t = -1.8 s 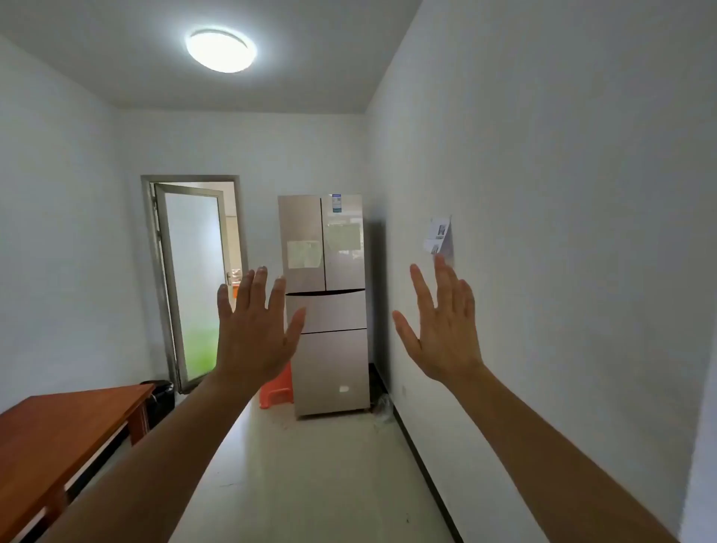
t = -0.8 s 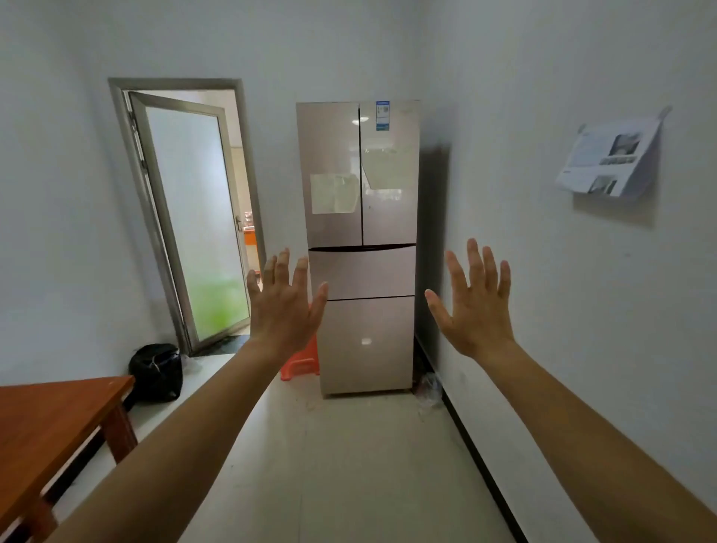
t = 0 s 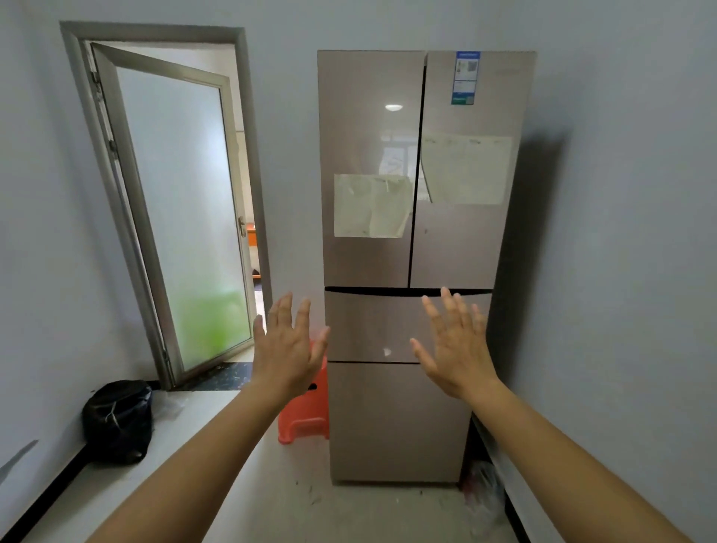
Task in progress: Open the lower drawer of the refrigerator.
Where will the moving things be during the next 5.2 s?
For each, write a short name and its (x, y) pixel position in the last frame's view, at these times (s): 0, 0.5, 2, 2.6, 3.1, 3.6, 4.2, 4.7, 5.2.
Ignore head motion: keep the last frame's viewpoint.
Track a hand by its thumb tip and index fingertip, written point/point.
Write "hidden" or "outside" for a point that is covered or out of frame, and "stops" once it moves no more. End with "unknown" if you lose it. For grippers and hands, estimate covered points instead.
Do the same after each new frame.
beige refrigerator compartment door with white lining: (403, 328) (403, 328) (421, 335) (486, 402) (525, 388) (556, 404) (530, 374) stops
left hand: (324, 328)/(304, 301) (352, 289)/(336, 274) (354, 307)/(345, 330) (497, 345)/(506, 336) (561, 356)/(569, 343) (458, 334)/(457, 322) (375, 321)/(365, 319) (372, 306)/(374, 306) (371, 304)/(376, 311)
right hand: (414, 340)/(427, 296) (406, 294)/(417, 274) (385, 322)/(398, 317) (516, 369)/(519, 372) (613, 412)/(623, 370) (516, 359)/(528, 341) (409, 323)/(416, 317) (407, 308)/(409, 307) (416, 307)/(415, 309)

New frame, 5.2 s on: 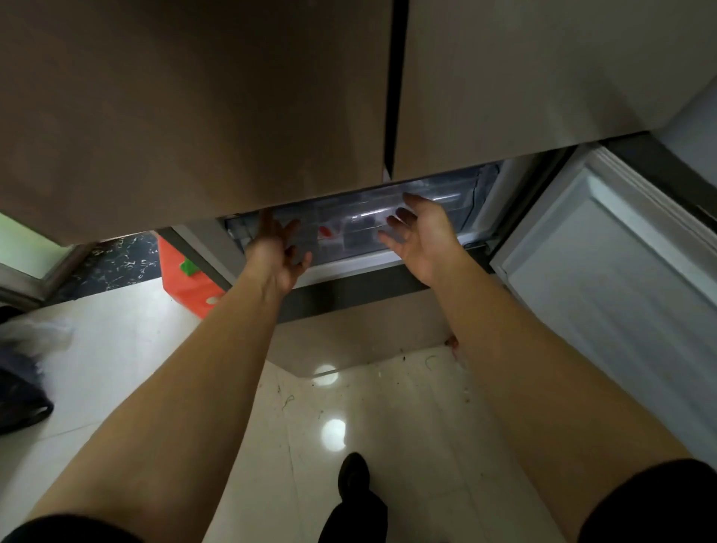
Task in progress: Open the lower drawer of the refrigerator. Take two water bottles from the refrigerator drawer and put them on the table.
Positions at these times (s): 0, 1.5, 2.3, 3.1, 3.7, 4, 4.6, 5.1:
clear plastic refrigerator drawer: (361, 224) (382, 279) (368, 282) stops
clear water bottle with white cap and red label: hidden (329, 290) (332, 279) (329, 271) (347, 291) (323, 442) hidden hidden
clear water bottle with white cap and red label: hidden (434, 266) (419, 256) (414, 251) (477, 259) (487, 338) outside hidden
left hand: (273, 206)/(293, 213) (296, 339)/(308, 346) (340, 291)/(318, 271) (338, 287)/(338, 255) (373, 316)/(329, 268) (391, 464)/(286, 427) unknown
right hand: (399, 199)/(395, 199) (436, 309)/(428, 306) (419, 265)/(428, 243) (411, 264)/(406, 219) (472, 296)/(489, 217) (487, 411)/(514, 295) unknown

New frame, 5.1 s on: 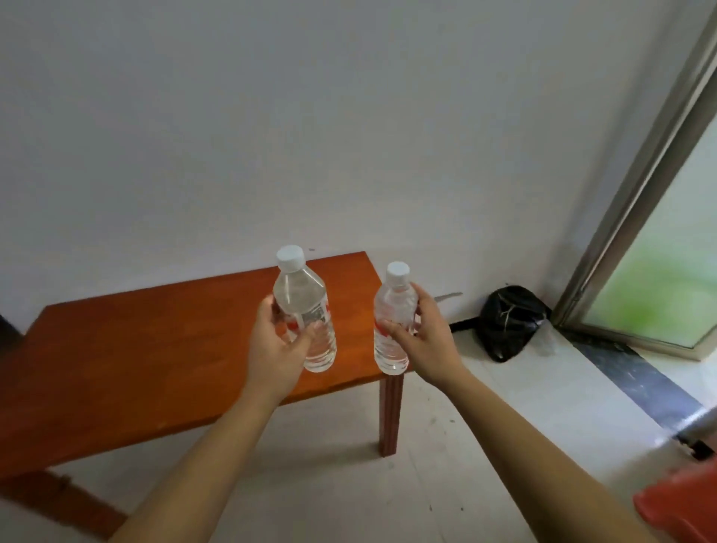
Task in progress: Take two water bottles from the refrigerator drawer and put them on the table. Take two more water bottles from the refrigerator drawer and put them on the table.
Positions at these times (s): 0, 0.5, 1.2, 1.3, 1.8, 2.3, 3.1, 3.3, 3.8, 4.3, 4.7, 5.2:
clear water bottle with white cap and red label: (306, 313) (242, 245) (166, 251) (166, 255) (188, 260) stops
clear water bottle with white cap and red label: (394, 321) (293, 253) (207, 246) (206, 250) (209, 259) stops
left hand: (321, 321)/(296, 288) (251, 248)/(230, 225) (173, 251)/(158, 239) (171, 255)/(158, 243) (186, 262)/(182, 248) (178, 238)/(173, 228) (352, 167)/(353, 144) (425, 185)/(433, 156) (710, 408)/outside outside outside outside
right hand: (379, 319)/(398, 284) (281, 246)/(299, 218) (193, 243)/(201, 226) (191, 246)/(204, 231) (197, 256)/(207, 241) (200, 243)/(212, 223) (397, 191)/(421, 163) (478, 221)/(517, 192) outside unknown

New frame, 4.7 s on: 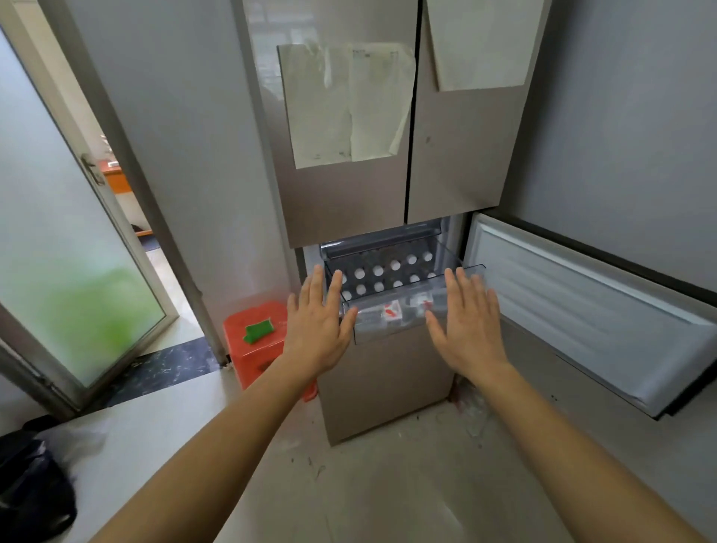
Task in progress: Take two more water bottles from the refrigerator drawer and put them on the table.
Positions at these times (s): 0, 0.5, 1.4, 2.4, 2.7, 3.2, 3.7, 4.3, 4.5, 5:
clear water bottle with white cap and red label: (384, 315) (384, 315) (383, 308) (387, 292) (379, 268) (320, 250) (182, 342) hidden hidden hidden
clear water bottle with white cap and red label: (423, 303) (423, 303) (413, 302) (430, 263) (424, 257) (365, 242) (251, 289) hidden hidden hidden
left hand: (354, 306)/(334, 269) (386, 278)/(380, 255) (389, 312)/(388, 307) (389, 299)/(379, 291) (383, 276)/(373, 262) (331, 264)/(312, 245) (205, 343)/(146, 342) unknown
right hand: (427, 310)/(452, 271) (439, 266)/(447, 246) (409, 306)/(413, 309) (429, 274)/(427, 257) (417, 266)/(422, 246) (360, 256)/(360, 227) (236, 320)/(218, 277) unknown

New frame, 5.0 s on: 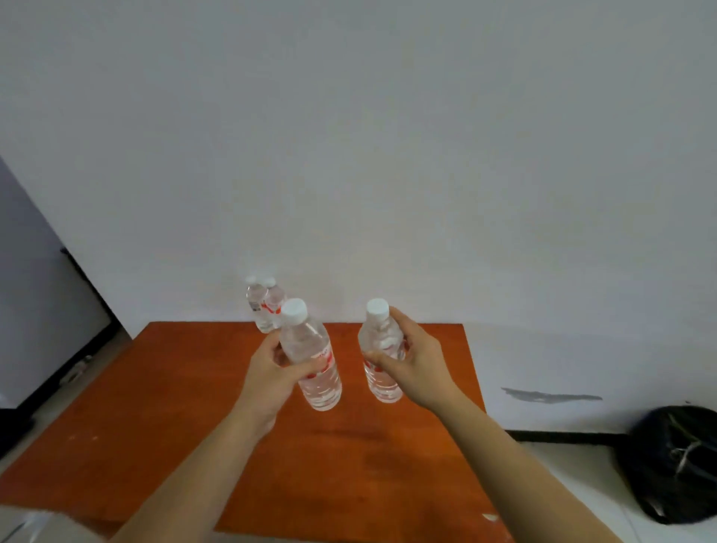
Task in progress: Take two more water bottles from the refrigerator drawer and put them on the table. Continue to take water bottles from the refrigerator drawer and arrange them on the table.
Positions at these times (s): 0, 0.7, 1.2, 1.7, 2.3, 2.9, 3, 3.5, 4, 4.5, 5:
clear water bottle with white cap and red label: (310, 357) (233, 302) (236, 299) (238, 296) (202, 263) hidden hidden hidden hidden hidden hidden
clear water bottle with white cap and red label: (382, 352) (288, 286) (289, 294) (283, 291) (248, 273) hidden hidden hidden hidden hidden hidden
left hand: (328, 363)/(309, 331) (241, 302)/(231, 289) (239, 301)/(234, 287) (242, 295)/(234, 282) (256, 236)/(252, 213) outside outside unknown
right hand: (367, 353)/(380, 307) (283, 292)/(297, 272) (290, 299)/(302, 283) (284, 299)/(297, 278) (308, 250)/(323, 223) unknown

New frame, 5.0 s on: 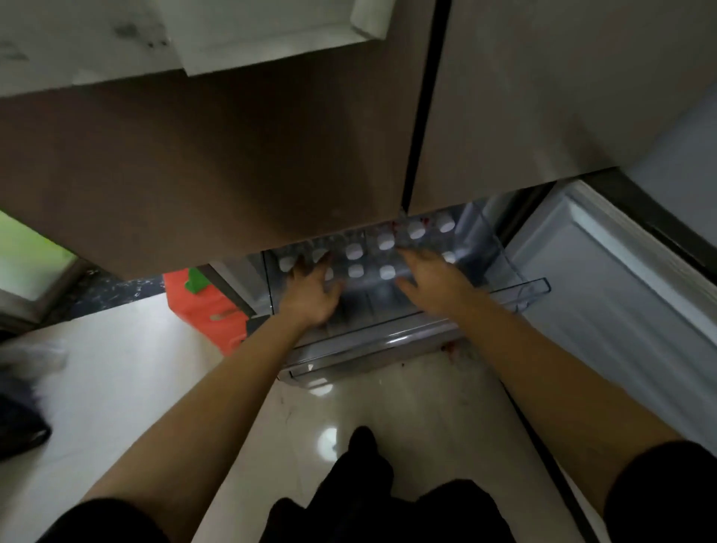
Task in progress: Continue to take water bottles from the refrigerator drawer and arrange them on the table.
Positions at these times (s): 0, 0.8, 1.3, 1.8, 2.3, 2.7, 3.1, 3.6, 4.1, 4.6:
clear water bottle with white cap and red label: (320, 246) (324, 263) (325, 262) (345, 297) (333, 293) (329, 295) (235, 514) hidden hidden hidden
clear water bottle with white cap and red label: (384, 234) (388, 243) (399, 238) (429, 269) (417, 273) (430, 274) (368, 389) hidden hidden hidden
left hand: (339, 279)/(328, 250) (347, 297)/(342, 272) (351, 311)/(343, 292) (350, 287)/(336, 265) (355, 298)/(312, 270) (351, 299)/(313, 263) (286, 497)/outside unknown
right hand: (397, 279)/(397, 249) (388, 287)/(376, 256) (396, 285)/(396, 258) (422, 262)/(428, 238) (406, 279)/(416, 239) (414, 292)/(421, 238) (323, 405)/(326, 296) unknown

